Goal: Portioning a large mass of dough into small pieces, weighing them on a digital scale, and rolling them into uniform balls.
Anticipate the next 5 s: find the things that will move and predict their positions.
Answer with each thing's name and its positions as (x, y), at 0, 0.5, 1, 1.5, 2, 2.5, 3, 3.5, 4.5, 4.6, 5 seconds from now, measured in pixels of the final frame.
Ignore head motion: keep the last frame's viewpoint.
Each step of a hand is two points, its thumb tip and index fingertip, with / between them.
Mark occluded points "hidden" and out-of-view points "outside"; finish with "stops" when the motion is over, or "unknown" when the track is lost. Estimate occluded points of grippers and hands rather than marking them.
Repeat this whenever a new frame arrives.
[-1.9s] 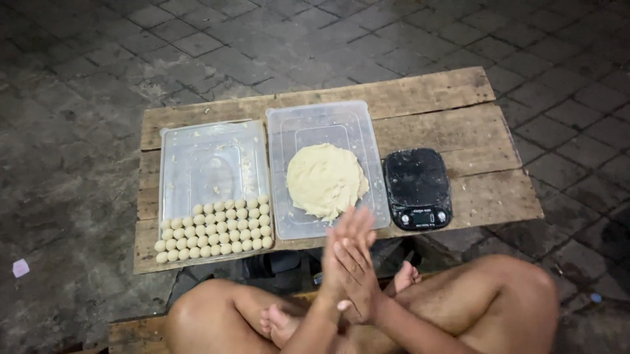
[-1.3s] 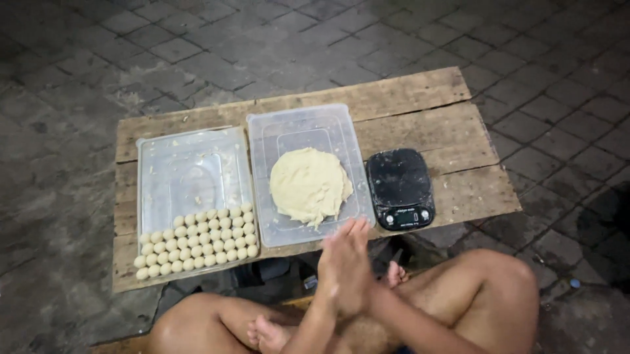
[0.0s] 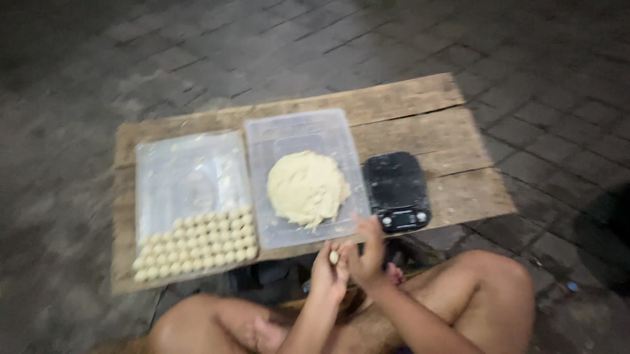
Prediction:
small dough ball: (334, 258) hidden hidden hidden (165, 220) stops
left hand: (328, 244)/(334, 247) (175, 218)/(179, 217) (167, 218)/(167, 214) (171, 222)/(170, 218) (271, 230)/(269, 228) (306, 237)/(298, 232) (305, 239)/(297, 236) stops
right hand: (347, 243)/(353, 229) (325, 243)/(327, 249) (322, 246)/(322, 250) (323, 245)/(324, 253) (312, 230)/(317, 211) (311, 209)/(311, 186) (319, 227)/(318, 183) (305, 220)/(320, 180) (330, 200)/(328, 190) (323, 213)/(322, 194) (326, 196)/(326, 195)

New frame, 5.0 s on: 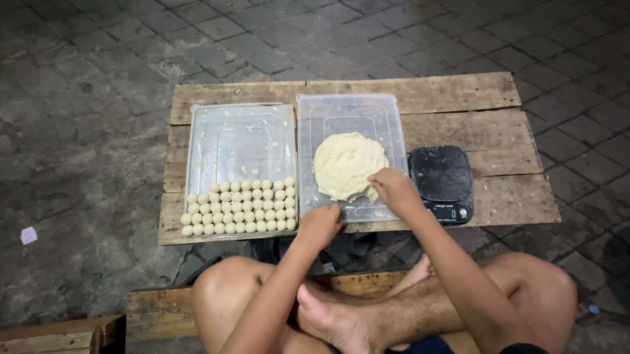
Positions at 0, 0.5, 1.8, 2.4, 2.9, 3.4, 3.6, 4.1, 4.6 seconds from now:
small dough piece: hidden hidden hidden hidden (395, 210) (400, 221) (418, 197) (450, 181) (454, 180)
left hand: (341, 223)/(332, 216) (342, 223)/(333, 216) (348, 224)/(333, 219) (351, 224)/(333, 218) stops
right hand: (371, 182)/(371, 181) (371, 196)/(378, 177) (379, 195)/(378, 182) (383, 196)/(381, 187) (389, 217)/(391, 209) (405, 225)/(398, 216) (430, 206)/(421, 193) (451, 189)/(457, 177) (461, 179)/(464, 168)

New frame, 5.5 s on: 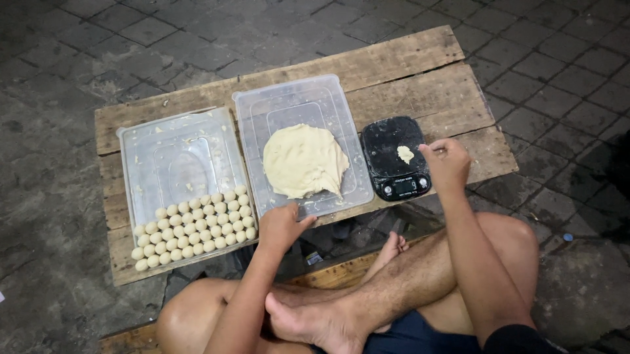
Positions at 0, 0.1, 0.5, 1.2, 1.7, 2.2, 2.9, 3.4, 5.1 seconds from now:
small dough piece: (405, 153) (405, 153) (405, 153) (405, 153) (405, 153) (405, 149) (405, 149) (405, 149) (358, 246)
left hand: (313, 219)/(291, 222) (314, 219)/(292, 222) (314, 219)/(292, 221) (314, 217)/(294, 219) (315, 218)/(293, 220) (315, 217)/(293, 221) (313, 215)/(290, 220) (313, 215)/(290, 220) (345, 241)/(361, 225)
right hand: (420, 151)/(431, 151) (413, 151)/(421, 155) (337, 199)/(348, 192) (357, 200)/(357, 198) (421, 163)/(414, 149) (408, 152)/(414, 147) (447, 140)/(446, 133) (430, 144)/(433, 135) (356, 238)/(337, 207)

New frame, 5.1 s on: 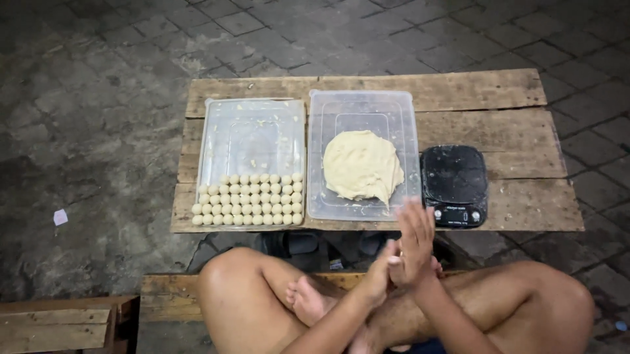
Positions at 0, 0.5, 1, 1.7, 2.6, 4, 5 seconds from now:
small dough piece: (399, 258) hidden hidden hidden hidden (214, 176) (214, 176)
left hand: (387, 250)/(404, 240) (364, 238)/(392, 224) (375, 247)/(403, 236) (366, 286)/(376, 253) (242, 187)/(244, 185) (360, 203)/(368, 166) (371, 199)/(373, 170)
right hand: (406, 247)/(395, 212) (360, 289)/(368, 241) (366, 298)/(369, 246) (369, 267)/(379, 230) (390, 232)/(388, 232) (374, 200)/(383, 179) (394, 203)/(392, 197)

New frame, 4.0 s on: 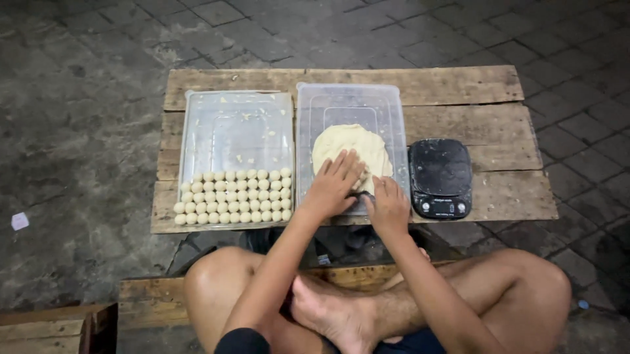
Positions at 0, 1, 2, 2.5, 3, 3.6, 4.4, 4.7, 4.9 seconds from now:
small dough piece: hidden (392, 198) (432, 173) (437, 175) (437, 175) (437, 175) (375, 249) (381, 250) (386, 251)
left hand: (352, 202)/(361, 164) (363, 197)/(365, 169) (361, 197)/(364, 168) (363, 198)/(365, 168) (363, 200)/(365, 169) (364, 202)/(363, 170) (372, 228)/(382, 216) (377, 231)/(400, 214) (370, 228)/(405, 219)
right hand: (366, 199)/(375, 178) (387, 201)/(384, 195) (441, 175)/(436, 160) (460, 176)/(457, 168) (481, 174)/(482, 168) (441, 177)/(458, 164) (373, 265)/(378, 225) (379, 250)/(397, 205) (382, 253)/(396, 204)

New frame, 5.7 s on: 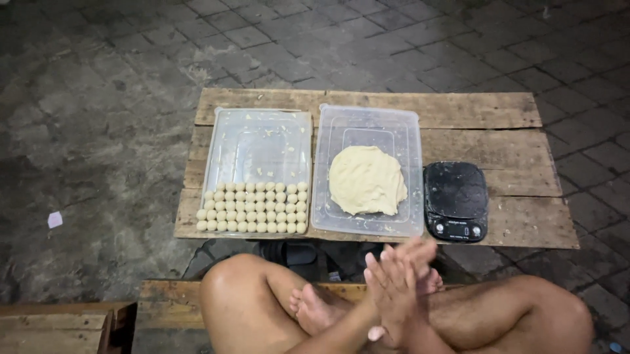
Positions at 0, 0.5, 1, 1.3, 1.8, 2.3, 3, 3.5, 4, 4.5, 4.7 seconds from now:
small dough piece: (394, 271) (392, 274) hidden hidden hidden (211, 184) stops
small dough piece: hidden hidden hidden hidden hidden hidden hidden hidden (395, 220) (471, 189) (455, 198)
left hand: (377, 242)/(413, 230) (385, 256)/(399, 257) (226, 182)/(231, 180) (199, 167)/(205, 163) (212, 174)/(210, 174) (200, 187)/(208, 180) (336, 186)/(343, 168) (383, 194)/(387, 174) stops
right hand: (375, 282)/(383, 260) (383, 284)/(394, 237) (378, 268)/(378, 246) (370, 265)/(371, 245) (364, 263)/(364, 249) (367, 263)/(364, 252) (383, 213)/(387, 196) (390, 210)/(391, 207) (395, 222)/(393, 216) (469, 197)/(469, 188) (462, 194)/(457, 187)

